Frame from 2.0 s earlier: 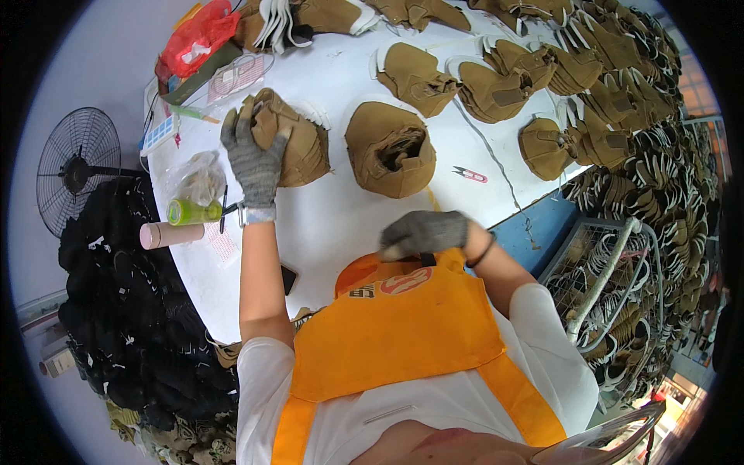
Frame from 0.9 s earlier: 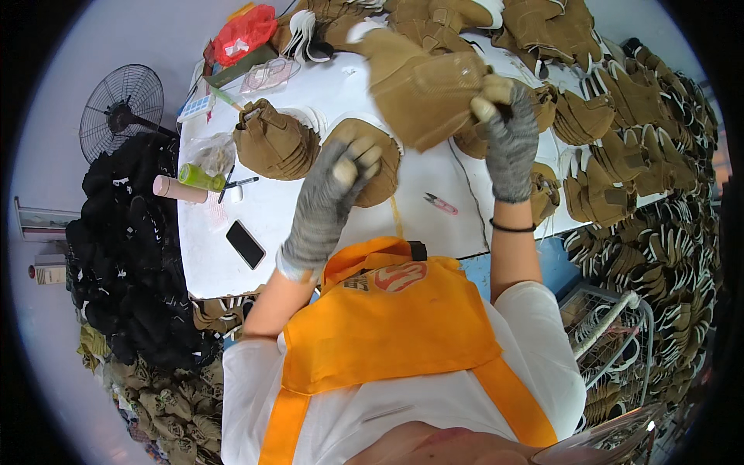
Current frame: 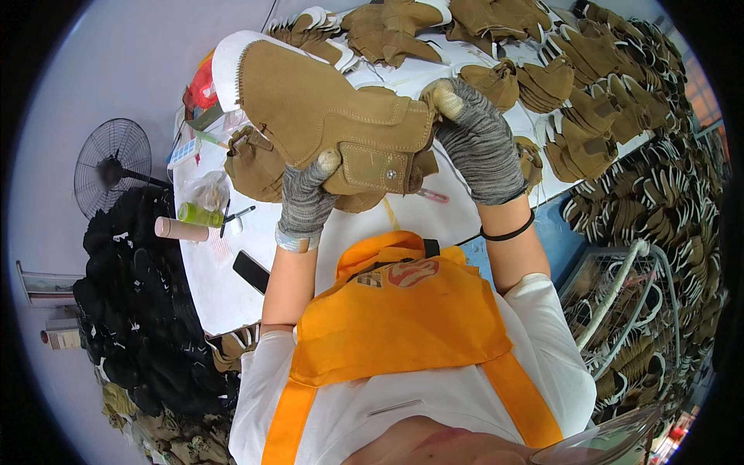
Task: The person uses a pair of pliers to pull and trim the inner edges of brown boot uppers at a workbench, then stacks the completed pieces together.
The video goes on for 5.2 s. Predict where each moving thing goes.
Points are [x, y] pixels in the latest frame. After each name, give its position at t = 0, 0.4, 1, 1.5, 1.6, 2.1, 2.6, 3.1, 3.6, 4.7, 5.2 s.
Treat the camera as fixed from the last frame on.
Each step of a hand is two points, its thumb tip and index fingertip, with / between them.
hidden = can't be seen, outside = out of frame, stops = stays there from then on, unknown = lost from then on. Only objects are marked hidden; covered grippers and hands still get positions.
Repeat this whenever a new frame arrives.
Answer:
brown boot upper with white toe edge: [328, 119] [302, 117] [307, 117] [323, 111] [325, 111] [335, 107] [343, 111] [348, 111] [354, 108] [334, 104] [335, 103]
left hand: [328, 156]/[327, 118] [299, 153]/[292, 116] [278, 130]/[300, 106] [285, 122]/[319, 94] [284, 120]/[328, 89] [289, 121]/[327, 99] [309, 120]/[339, 102] [306, 118]/[337, 101] [326, 116]/[352, 101] [310, 118]/[336, 103] [359, 139]/[349, 113]
right hand: [441, 99]/[423, 95] [415, 145]/[408, 148] [406, 161]/[388, 158] [419, 144]/[397, 150] [424, 139]/[401, 148] [441, 128]/[423, 132] [417, 122]/[421, 108] [425, 142]/[433, 127] [433, 116]/[437, 107] [436, 133]/[444, 128] [401, 122]/[414, 111]

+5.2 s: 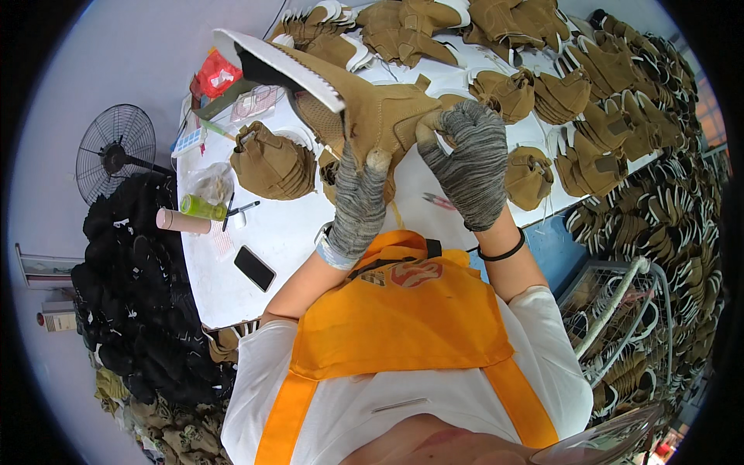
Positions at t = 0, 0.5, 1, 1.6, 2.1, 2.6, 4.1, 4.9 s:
brown boot upper with white toe edge: [355, 107] [372, 109] [412, 126] [434, 153] [351, 134] [344, 127] [351, 169] [349, 156]
left hand: [380, 150]/[368, 119] [351, 129]/[367, 112] [413, 158]/[398, 114] [420, 175]/[407, 126] [306, 145]/[335, 124] [302, 149]/[313, 136] [311, 178]/[303, 172] [357, 171]/[340, 148]
right hand: [423, 134]/[438, 123] [492, 133]/[501, 123] [436, 132]/[436, 114] [471, 108]/[477, 104] [429, 150]/[401, 140] [386, 115]/[377, 122] [388, 147]/[395, 148] [346, 146]/[343, 136]

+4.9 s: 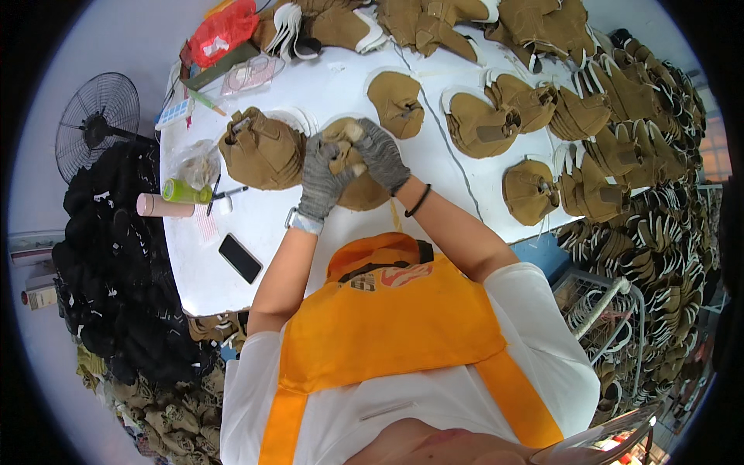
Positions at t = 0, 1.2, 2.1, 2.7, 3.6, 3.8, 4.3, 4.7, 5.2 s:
brown boot upper with white toe edge: [355, 157] [387, 264] stops
brown boot upper with white toe edge: [395, 102] [397, 136] [385, 162] [320, 106] [345, 118] [351, 119] [367, 138] [369, 140] [362, 138]
left hand: [360, 172]/[344, 146] [357, 139]/[376, 108] [330, 176]/[352, 125] [294, 163]/[313, 102] [316, 167]/[340, 112] [312, 171]/[341, 114] [303, 148]/[345, 116] [324, 166]/[350, 119] [307, 161]/[339, 119]
right hand: [352, 145]/[349, 131] [487, 182]/[494, 142] [515, 127]/[488, 110] [452, 195]/[426, 199] [445, 155]/[451, 127] [465, 136]/[461, 124] [473, 148]/[461, 131] [475, 143]/[469, 127] [473, 127]/[460, 115]

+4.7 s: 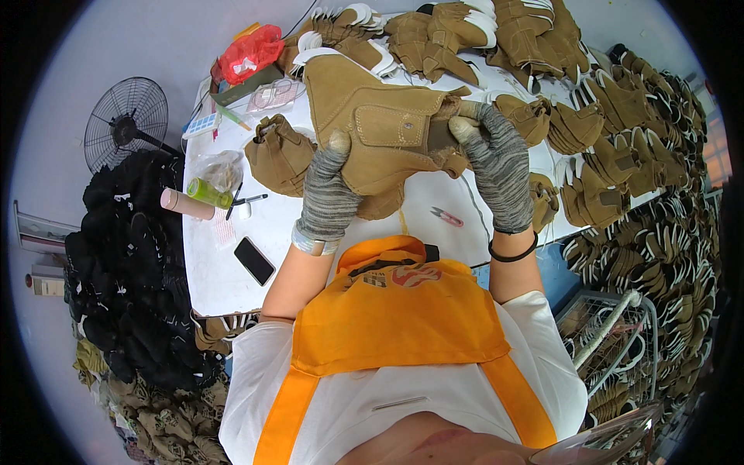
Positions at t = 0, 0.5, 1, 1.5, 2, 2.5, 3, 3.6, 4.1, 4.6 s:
brown boot upper with white toe edge: [374, 122] [369, 123] [365, 116] [359, 168] [361, 167] [358, 167] [367, 165] [333, 138] [351, 149] [358, 135]
stack of nested brown boot uppers: [381, 208] [381, 208] [381, 208] [381, 208] [381, 208] [381, 208] [354, 167] [358, 161] [382, 169] [359, 170]
left hand: [339, 137]/[361, 111] [326, 138]/[352, 113] [301, 132]/[326, 115] [320, 180]/[329, 173] [340, 190]/[309, 164] [378, 195]/[349, 150] [372, 192]/[343, 151] [324, 142]/[315, 125] [334, 147]/[356, 146] [357, 180]/[349, 167]
right hand: [459, 125]/[456, 117] [458, 116]/[450, 111] [421, 101]/[397, 106] [389, 148]/[392, 157] [391, 148]/[404, 142] [363, 158]/[369, 141] [414, 200]/[410, 203] [406, 205]/[402, 196] [419, 200]/[419, 181] [383, 199]/[388, 196]

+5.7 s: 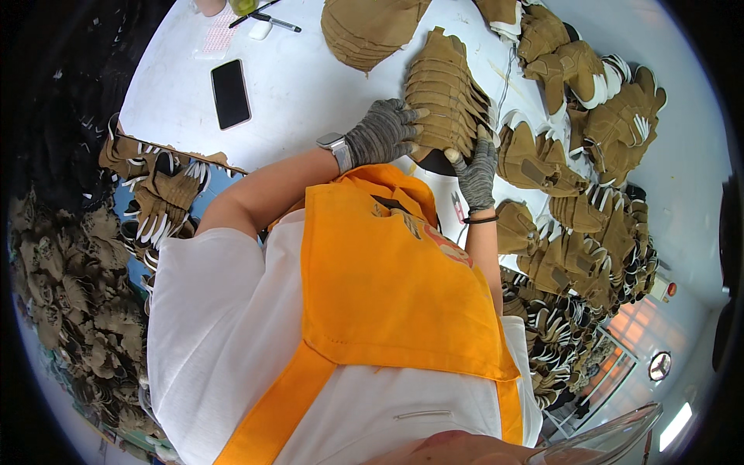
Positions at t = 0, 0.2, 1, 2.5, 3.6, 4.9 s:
stack of nested brown boot uppers: [370, 28] [370, 28] [370, 28] [370, 28] [397, 42] [361, 54]
left hand: [411, 147]/[415, 133] [417, 138]/[417, 125] [440, 108]/[424, 80] [304, 46]/[306, 52] [316, 25]/[341, 35] [343, 75]/[353, 78]
right hand: [445, 152]/[481, 128] [445, 151]/[481, 128] [442, 151]/[480, 128] [418, 44]/[455, 19] [454, 75]/[472, 77] [356, 142]/[364, 133]

